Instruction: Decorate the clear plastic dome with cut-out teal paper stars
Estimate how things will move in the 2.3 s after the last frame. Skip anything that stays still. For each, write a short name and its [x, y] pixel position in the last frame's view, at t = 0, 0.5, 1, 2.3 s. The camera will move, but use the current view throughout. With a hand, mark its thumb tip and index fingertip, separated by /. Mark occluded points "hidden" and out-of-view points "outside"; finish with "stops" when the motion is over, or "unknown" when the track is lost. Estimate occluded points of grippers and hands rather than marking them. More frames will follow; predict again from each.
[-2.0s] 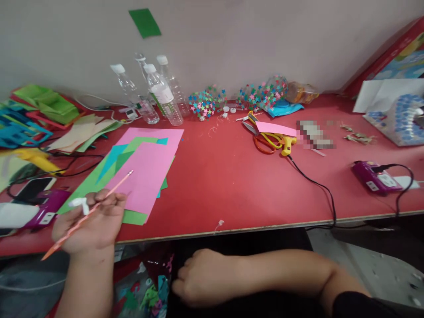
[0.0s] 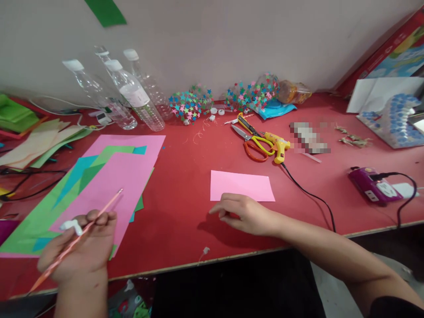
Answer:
small pink paper rectangle: [241, 185] [241, 185] [241, 185] [226, 195]
right hand: [223, 215]/[210, 217] [221, 217]/[215, 220] [222, 210]/[223, 217] [232, 185]/[229, 188]

